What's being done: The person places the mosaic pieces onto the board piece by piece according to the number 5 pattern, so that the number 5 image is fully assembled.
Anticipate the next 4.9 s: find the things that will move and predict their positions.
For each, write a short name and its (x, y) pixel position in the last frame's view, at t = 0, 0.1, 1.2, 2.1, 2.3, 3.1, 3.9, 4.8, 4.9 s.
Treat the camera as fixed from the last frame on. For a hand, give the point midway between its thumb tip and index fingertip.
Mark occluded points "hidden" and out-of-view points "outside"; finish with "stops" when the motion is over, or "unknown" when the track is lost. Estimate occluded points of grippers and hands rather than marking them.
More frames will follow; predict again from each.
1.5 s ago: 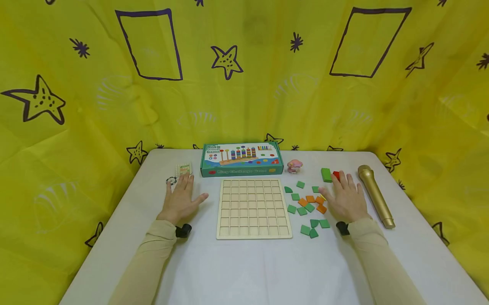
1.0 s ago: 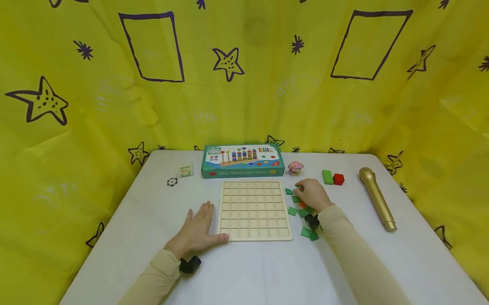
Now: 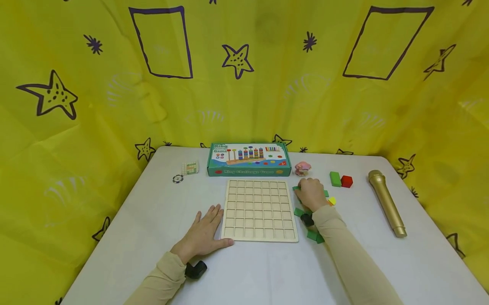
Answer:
green quarter-circle tile: (296, 188) (291, 184) (249, 191) stops
green square tile: (308, 188) (308, 188) (308, 188) (308, 188) (306, 186) (261, 188) stops
right hand: (299, 189) (293, 186) (255, 192) (312, 190) (310, 188) (265, 189) (269, 191) (326, 195) (327, 194)

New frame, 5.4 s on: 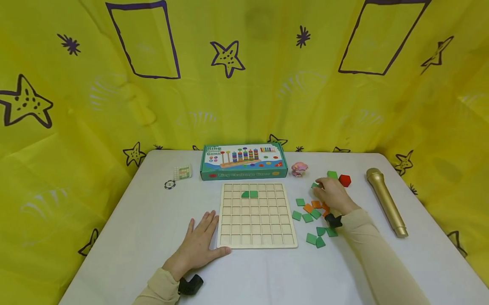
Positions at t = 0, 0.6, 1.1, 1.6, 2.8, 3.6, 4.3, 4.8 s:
green square tile: (315, 186) (275, 191) (262, 194) stops
green square tile: (300, 202) hidden hidden hidden (296, 194) (270, 192) stops
right hand: (318, 187) (277, 192) (267, 197) (277, 190) (298, 195) (273, 192) (285, 193) (310, 205)

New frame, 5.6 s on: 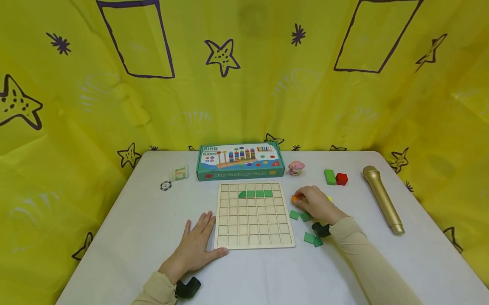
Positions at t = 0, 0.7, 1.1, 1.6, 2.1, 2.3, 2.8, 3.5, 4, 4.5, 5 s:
orange square tile: (295, 199) (253, 201) (242, 202) stops
orange square tile: hidden (313, 203) (313, 203) (313, 203) (313, 203) (313, 202) (313, 201) (264, 199) (243, 209) stops
right hand: (298, 200) (256, 202) (245, 204) (248, 204) (308, 200) (318, 202) (317, 203) (267, 201) (245, 211) (247, 213) (284, 203)

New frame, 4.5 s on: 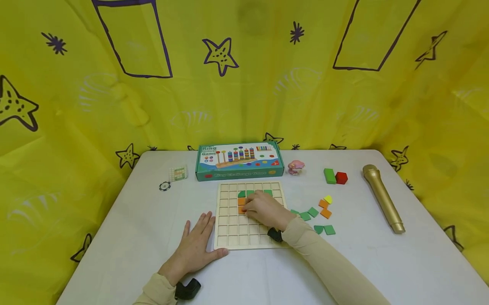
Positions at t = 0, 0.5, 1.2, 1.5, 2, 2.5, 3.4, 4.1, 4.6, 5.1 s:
orange square tile: (325, 213) (325, 213) (325, 212) (325, 210) (295, 199) (254, 207) stops
orange square tile: (323, 203) (323, 203) (323, 203) (323, 203) (323, 203) (323, 203) (323, 203) (322, 203) (298, 195) (263, 207)
right hand: (247, 213) (283, 203) (330, 216) (329, 213) (299, 203) (258, 210) (266, 209) (327, 205) (302, 197) (266, 208)

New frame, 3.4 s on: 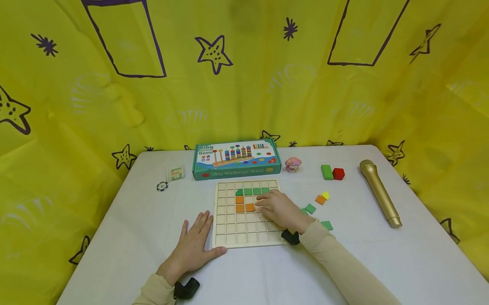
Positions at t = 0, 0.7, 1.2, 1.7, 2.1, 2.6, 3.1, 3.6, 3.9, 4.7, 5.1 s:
orange square tile: (320, 200) (320, 199) (295, 193) (260, 205) stops
yellow quarter-circle tile: (325, 195) (325, 195) (325, 195) (325, 195) (325, 195) (325, 195) (324, 193) (325, 194) (307, 190) (269, 206) (266, 207)
right hand: (263, 207) (324, 202) (299, 194) (263, 206) (262, 210) (296, 196) (329, 196) (329, 196) (310, 192) (270, 208) (269, 210)

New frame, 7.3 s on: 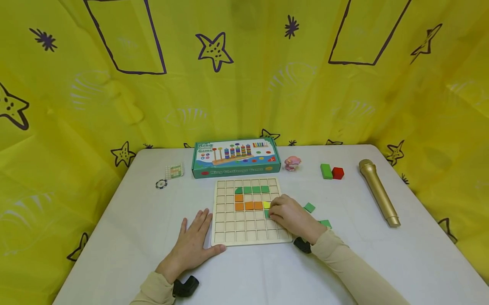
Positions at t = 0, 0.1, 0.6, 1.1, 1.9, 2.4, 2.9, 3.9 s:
green square tile: hidden hidden (302, 211) (295, 208) (269, 223) stops
green quarter-circle tile: (315, 224) (315, 224) (315, 224) (315, 224) (315, 224) (315, 224) (316, 224) (274, 231)
right hand: (273, 217) (277, 215) (308, 211) (297, 212) (274, 228) (314, 219) (319, 226) (275, 235)

